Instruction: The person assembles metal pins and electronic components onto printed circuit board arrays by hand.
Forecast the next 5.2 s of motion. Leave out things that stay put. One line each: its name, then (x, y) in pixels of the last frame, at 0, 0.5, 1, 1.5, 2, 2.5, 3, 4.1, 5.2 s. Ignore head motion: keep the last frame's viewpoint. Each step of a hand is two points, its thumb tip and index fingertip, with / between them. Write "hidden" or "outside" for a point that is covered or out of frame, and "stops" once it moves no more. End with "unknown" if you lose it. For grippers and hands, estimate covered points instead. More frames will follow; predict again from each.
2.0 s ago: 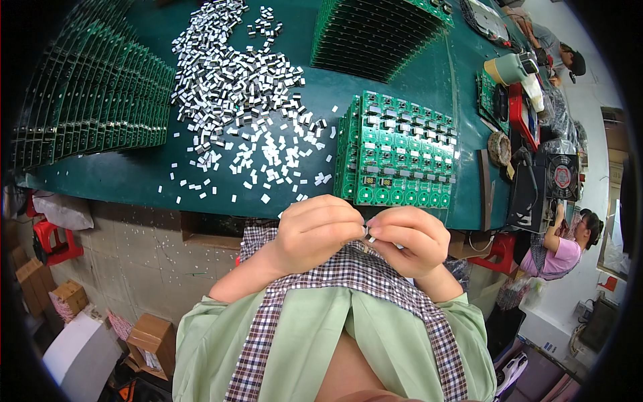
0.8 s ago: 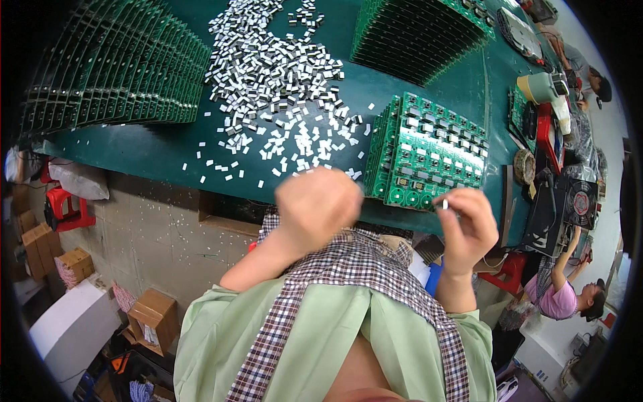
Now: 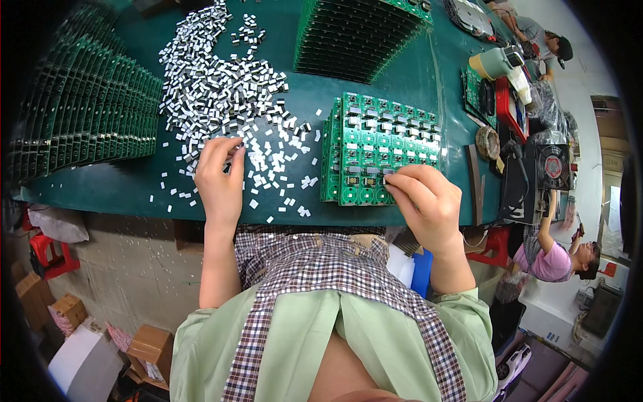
small black and white component: (239, 147) (346, 220) (354, 222) (361, 222) (367, 211) (369, 212) (366, 212) (482, 114) hidden
left hand: (238, 150)/(237, 141) (337, 219)/(336, 206) (344, 219)/(339, 212) (351, 227)/(353, 213) (355, 214)/(357, 206) (356, 215)/(357, 207) (353, 220)/(356, 212) (270, 103)/(261, 105) (259, 64)/(264, 55)
right hand: (394, 185)/(395, 178) (351, 226)/(357, 210) (347, 226)/(358, 209) (356, 228)/(365, 217) (362, 216)/(375, 210) (364, 216)/(378, 210) (362, 220)/(372, 210) (487, 112)/(490, 108) (455, 94)/(456, 93)

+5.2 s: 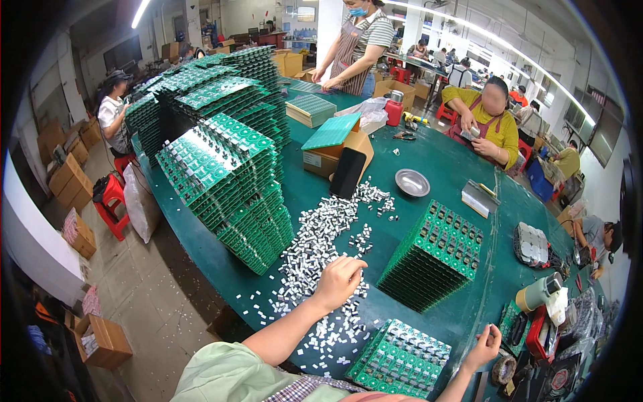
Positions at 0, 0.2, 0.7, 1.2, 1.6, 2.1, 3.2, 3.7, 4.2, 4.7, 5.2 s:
small black and white component: hidden hidden hidden hidden hidden hidden (441, 382) (403, 381) (401, 378) hidden hidden
left hand: (358, 270)/(363, 266) (355, 272)/(362, 269) (361, 273)/(365, 269) (362, 272)/(365, 268) (357, 270)/(361, 268) outside/(259, 378) (295, 352)/(297, 332) (300, 301)/(299, 283) (306, 297)/(306, 289) (314, 297)/(319, 288) (325, 316)/(329, 308)
right hand: (489, 327)/(491, 326) (489, 326)/(491, 325) (488, 326)/(490, 325) (488, 326)/(489, 325) (487, 325)/(489, 324) (498, 324)/(500, 323) (440, 385)/(448, 378) (405, 388)/(407, 383) (404, 386)/(406, 380) (413, 392)/(416, 388) (402, 395)/(409, 391)

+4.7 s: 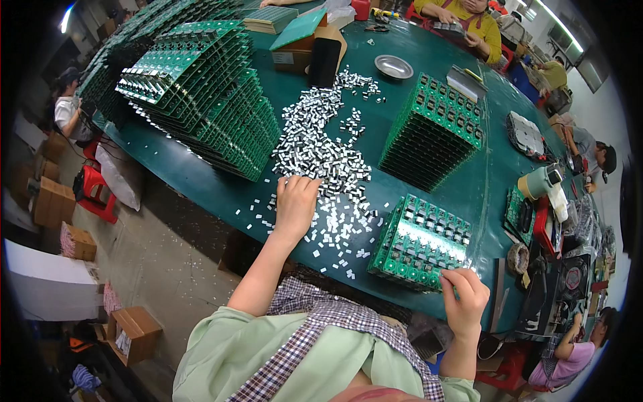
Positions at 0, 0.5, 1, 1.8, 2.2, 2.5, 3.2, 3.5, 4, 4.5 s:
small black and white component: hidden (334, 196) (397, 296) (393, 306) (400, 302) (433, 287) (439, 270) (438, 270) (439, 269) hidden
small black and white component: hidden hidden hidden hidden hidden hidden hidden (332, 201) (367, 254) (399, 289)
left hand: (316, 193)/(319, 181) (332, 207)/(335, 198) (386, 294)/(393, 288) (385, 305)/(385, 299) (390, 302)/(396, 294) (366, 270)/(377, 265) (328, 199)/(334, 188) (328, 205)/(332, 196) (360, 252)/(366, 241) (391, 289)/(393, 279)
right hand: (441, 278)/(445, 272) (433, 282)/(440, 276) (388, 299)/(400, 290) (385, 308)/(397, 300) (395, 304)/(405, 299) (426, 292)/(435, 285) (443, 279)/(443, 270) (442, 277)/(444, 271) (429, 286)/(436, 273) (395, 294)/(404, 285)

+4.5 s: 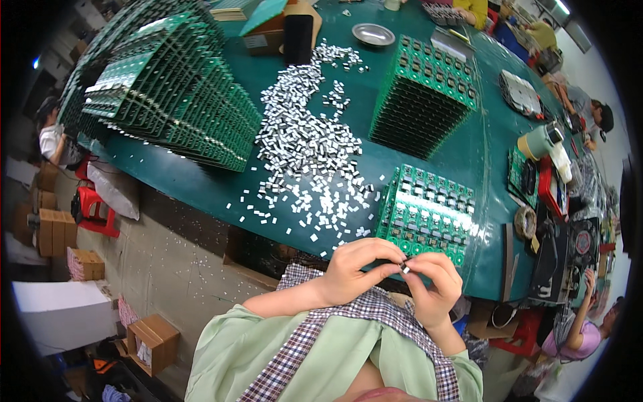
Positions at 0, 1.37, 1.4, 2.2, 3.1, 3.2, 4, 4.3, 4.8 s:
small black and white component: (404, 268) (464, 253) (465, 251) (455, 246) hidden hidden hidden hidden hidden
small black and white component: hidden hidden hidden hidden (393, 250) (403, 267) (409, 282) stops
left hand: (396, 268)/(397, 258) (356, 247)/(354, 251) (343, 235)/(342, 238) (335, 188)/(334, 168) (373, 247)/(383, 238) (384, 271)/(399, 262) (399, 283)/(400, 277) (394, 288)/(398, 281) (398, 284)/(400, 278)
right hand: (400, 273)/(409, 263) (450, 266)/(459, 258) (458, 262)/(466, 253) (461, 255)/(461, 246) (418, 274)/(431, 247) (404, 275)/(413, 252) (400, 287)/(412, 277) (399, 292)/(410, 284) (403, 287)/(414, 283)

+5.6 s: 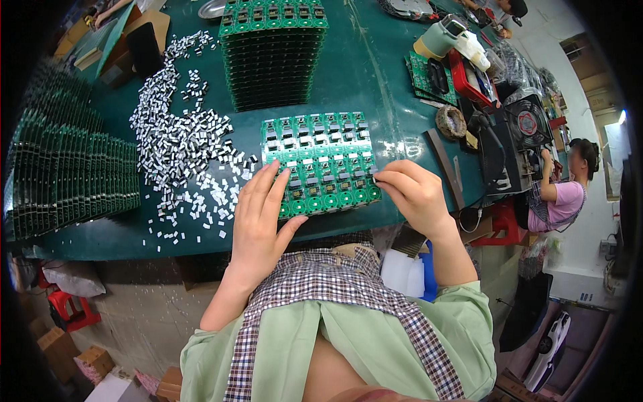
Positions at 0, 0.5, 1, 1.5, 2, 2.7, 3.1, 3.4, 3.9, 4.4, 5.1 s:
green circuit board panel: (320, 163) (316, 162) (323, 163) outside (261, 1) (272, 5) stops
left hand: (295, 217)/(284, 170) (300, 221)/(279, 166) (307, 217)/(261, 159) (252, 12)/outside (245, 23)/(228, 2) outside/(242, 3) outside outside/(256, 6) (232, 10)/(256, 14) (217, 49)/(220, 51) (218, 134)/(213, 126)
right hand: (383, 183)/(383, 174) (384, 192)/(382, 176) (356, 203)/(383, 141) outside outside/(328, 1) outside/(295, 3) outside/(301, 4) outside/(304, 6) (333, 1)/(304, 8) (361, 19)/(348, 31) (440, 126)/(428, 120)

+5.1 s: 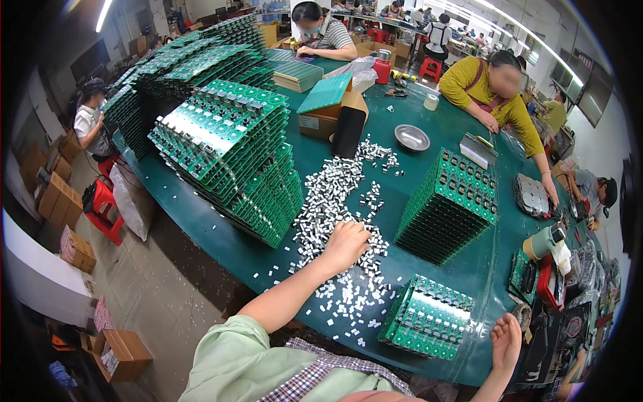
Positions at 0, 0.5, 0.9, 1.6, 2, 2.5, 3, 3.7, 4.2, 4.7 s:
small black and white component: hidden hidden hidden (349, 215) (369, 226) (416, 344) (402, 342) (395, 347) (406, 331) (404, 320)
left hand: (367, 246)/(368, 238) (364, 236)/(366, 229) (356, 231)/(360, 226) (345, 221)/(348, 214) (366, 235)/(369, 227) (410, 346)/(413, 334) (392, 343)/(393, 337) (389, 344)/(386, 339) (394, 330)/(399, 323) (390, 322)/(393, 313)
right hand: (513, 321)/(508, 314) (505, 342)/(501, 335) (491, 358)/(488, 352) (469, 346)/(463, 342) (477, 348)/(472, 345) (409, 354)/(419, 351) (395, 347)/(408, 336) (387, 350)/(398, 338) (403, 337)/(411, 325) (404, 326)/(410, 315)

